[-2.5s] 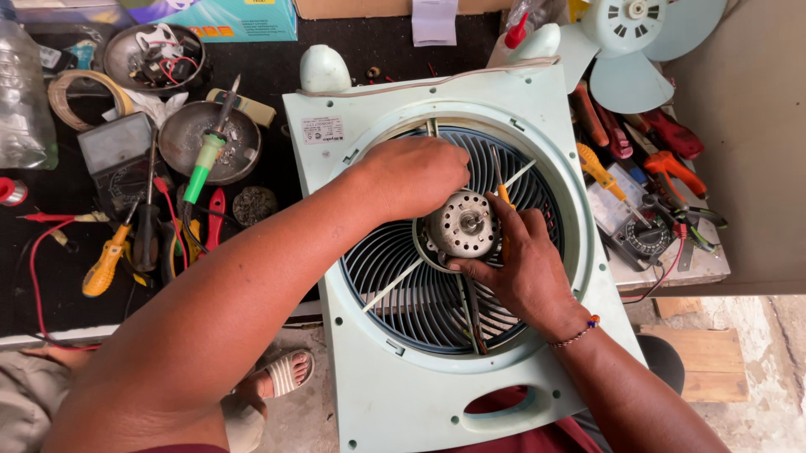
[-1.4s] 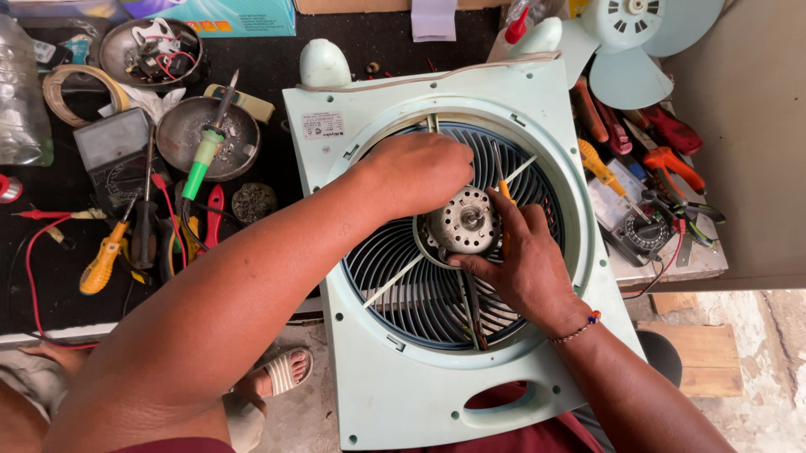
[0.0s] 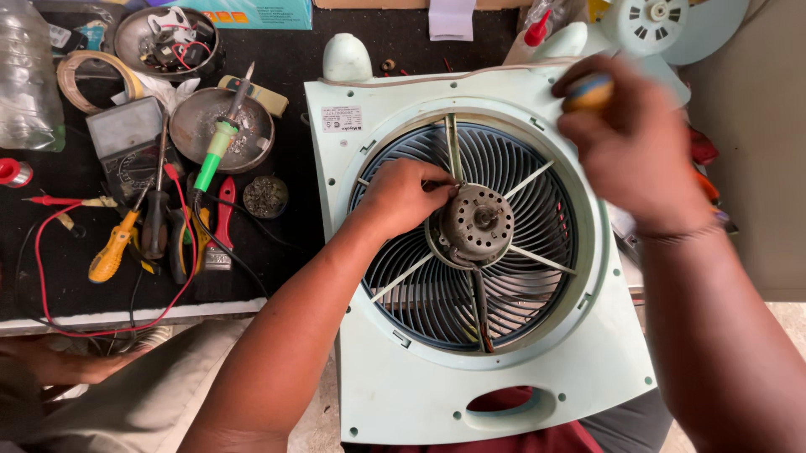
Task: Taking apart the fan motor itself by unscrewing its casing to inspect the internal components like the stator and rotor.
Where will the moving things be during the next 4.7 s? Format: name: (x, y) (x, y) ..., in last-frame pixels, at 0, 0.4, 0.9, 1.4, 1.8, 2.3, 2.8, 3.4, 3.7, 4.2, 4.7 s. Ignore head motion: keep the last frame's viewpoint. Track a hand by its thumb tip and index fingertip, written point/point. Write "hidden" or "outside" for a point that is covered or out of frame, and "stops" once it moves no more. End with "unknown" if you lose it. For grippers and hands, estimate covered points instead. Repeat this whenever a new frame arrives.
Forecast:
yellow screwdriver with blue end cap: (587, 93) (464, 167) (460, 165) (456, 162) (457, 158) (465, 158) (462, 159) (496, 132) (532, 231) (521, 241) (543, 248)
small metal screw: hidden hidden hidden hidden hidden hidden hidden (453, 162) (285, 121) hidden hidden
left hand: (454, 190)/(456, 185) (449, 181)/(438, 175) (449, 182)/(444, 176) (450, 182)/(444, 176) (451, 182)/(452, 169) (451, 188)/(459, 177) (452, 185)/(459, 174) (453, 171)/(454, 157) (284, 125)/(298, 143) (300, 148)/(304, 139) (297, 159)/(303, 147)
right hand: (564, 125)/(556, 97) (451, 184)/(469, 173) (452, 181)/(476, 174) (462, 170)/(474, 173) (455, 184)/(473, 171) (448, 182)/(473, 165) (452, 188)/(475, 172) (462, 162)/(479, 139) (485, 284)/(492, 184) (484, 264)/(487, 182) (505, 271)/(515, 182)

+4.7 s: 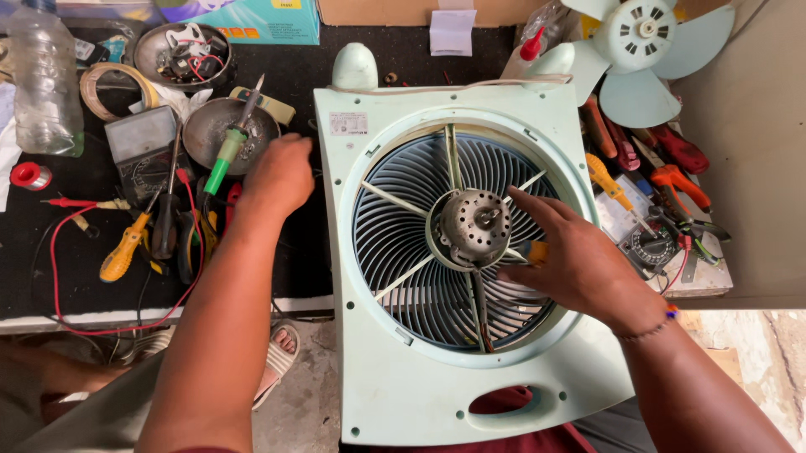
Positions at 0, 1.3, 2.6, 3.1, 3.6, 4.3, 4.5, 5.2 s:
yellow screwdriver with blue end cap: (538, 253) (629, 320) (615, 294) (510, 235) (502, 227) (510, 227) (512, 227) (516, 223)
left hand: (303, 167)/(309, 156) (474, 272)/(496, 193) (478, 268)/(502, 183) (471, 255)/(507, 154) (437, 196)/(460, 145) (438, 236)/(445, 187) (437, 237)/(445, 188) (437, 220)/(447, 220)
right hand: (501, 275)/(511, 190) (590, 326)/(607, 271) (571, 301)/(593, 248) (472, 282)/(478, 182) (465, 276)/(467, 182) (471, 268)/(469, 186) (473, 269)/(475, 188) (480, 263)/(473, 196)

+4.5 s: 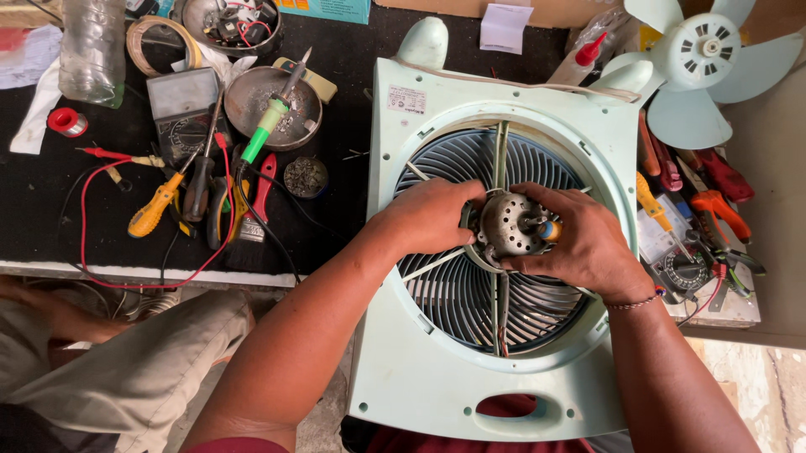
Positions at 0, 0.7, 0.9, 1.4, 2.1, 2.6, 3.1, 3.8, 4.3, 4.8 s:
yellow screwdriver with blue end cap: (550, 232) (555, 228) (557, 232) (544, 250) (535, 257) (558, 241) (552, 241) (562, 231) (574, 231) (574, 228)
left hand: (471, 233)/(485, 184) (472, 215)/(481, 217) (473, 220)/(480, 219) (463, 212)/(476, 221) (458, 213)/(459, 230) (458, 219)/(472, 229) (468, 217)/(480, 203) (472, 211)/(484, 205) stops
right hand: (504, 269)/(517, 187) (512, 264)/(513, 195) (512, 266)/(520, 193) (502, 269)/(516, 197) (500, 266)/(511, 195) (512, 283)/(521, 187) (495, 267)/(503, 193) (508, 245)/(515, 191) (537, 246)/(528, 196) (526, 247)/(528, 195)

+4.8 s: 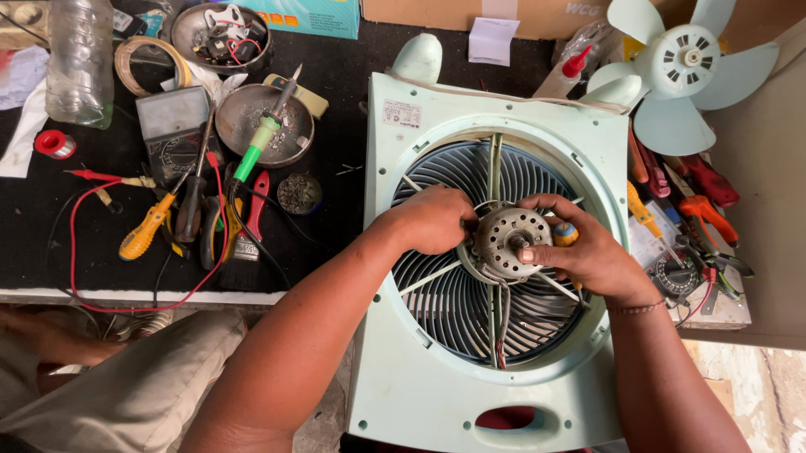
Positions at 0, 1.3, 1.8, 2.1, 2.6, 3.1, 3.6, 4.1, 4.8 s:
round metal fan motor: (513, 243) (547, 252) (539, 260) (528, 253) (535, 247) (548, 251) (525, 255) (482, 243) (454, 277)
yellow screwdriver with blue end cap: (567, 239) (599, 253) (594, 256) (594, 262) (606, 263) (624, 278) (612, 278) (681, 335) (655, 357)
left hand: (471, 228)/(478, 223) (472, 238)/(488, 222) (525, 307)/(513, 254) (529, 298)/(503, 252) (538, 284)/(515, 231) (557, 279)/(530, 239) (537, 272)/(511, 238) (480, 247)/(471, 230) (460, 302)/(434, 255)
right hand: (521, 259)/(521, 206) (570, 277)/(555, 214) (570, 287)/(557, 223) (558, 281)/(545, 218) (561, 278)/(560, 213) (565, 288)/(571, 219) (564, 296)/(568, 220) (630, 335)/(643, 301) (617, 353)/(636, 299)

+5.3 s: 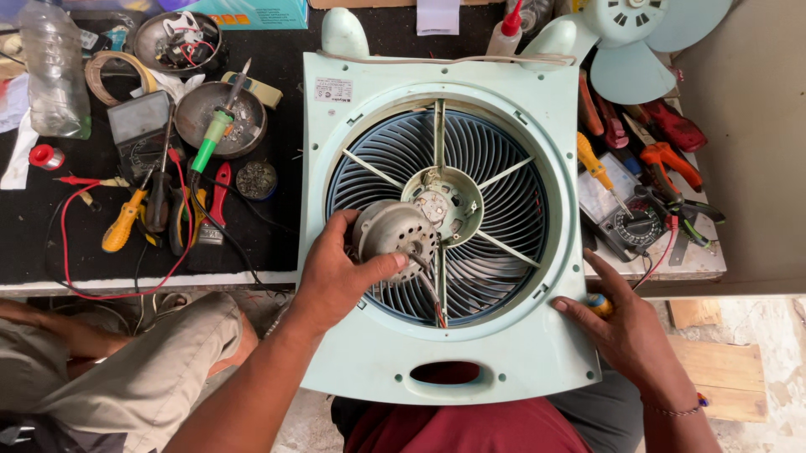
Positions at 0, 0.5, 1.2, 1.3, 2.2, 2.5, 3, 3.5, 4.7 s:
round metal fan motor: (395, 239) (424, 219) (442, 209) (442, 208) (443, 202) (448, 203) (445, 203) (442, 203) (444, 215)
yellow screwdriver with blue end cap: (597, 305) (595, 308) (589, 316) (592, 317) (598, 313) (624, 307) (548, 243) (485, 207) (494, 225)
left hand: (401, 259)/(375, 221) (437, 231)/(396, 208) (466, 217)/(413, 196) (470, 213)/(413, 195) (419, 256)/(449, 164) (426, 255)/(452, 162) (426, 250)/(447, 163) (426, 240)/(447, 164) (435, 248)/(451, 164)
right hand: (559, 305)/(583, 252) (559, 310)/(586, 255) (554, 316)/(584, 265) (556, 314)/(586, 266) (557, 310)/(587, 261) (576, 302)/(602, 249) (501, 265)/(521, 190) (443, 250)/(455, 166) (442, 260)/(451, 169)

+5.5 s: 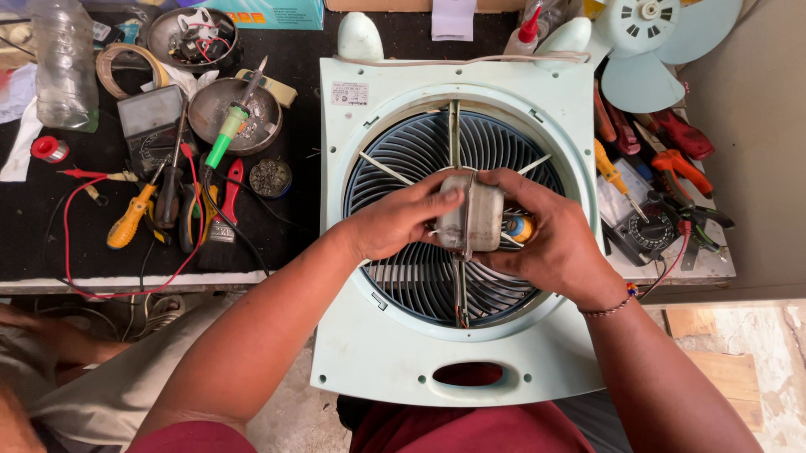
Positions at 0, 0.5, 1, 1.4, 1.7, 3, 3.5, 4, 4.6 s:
pale green box fan housing: (457, 229) (457, 229) (457, 229) (457, 229) (457, 229) (457, 229) (456, 219) (441, 205) (440, 204)
round metal fan motor: (470, 215) (459, 205) (463, 212) (445, 206) (448, 206) (441, 209) (432, 207) (421, 188) (428, 192)
yellow screwdriver with blue end cap: (519, 228) (593, 209) (667, 206) (773, 173) (676, 166) (634, 148) stops
left hand: (460, 193)/(473, 170) (460, 224)/(451, 168) (466, 234)/(454, 174) (447, 207)/(437, 180) (449, 209)/(440, 179) (440, 216)/(426, 178) (430, 210)/(412, 177) (426, 187)/(402, 158) (435, 194)/(405, 163)
right hand: (474, 256)/(484, 170) (530, 238)/(554, 143) (729, 165)/(713, 142) outside (674, 190)/(694, 179) (697, 227)/(703, 225) (622, 275)/(613, 269) (596, 255)/(585, 237) (613, 218)/(640, 196)

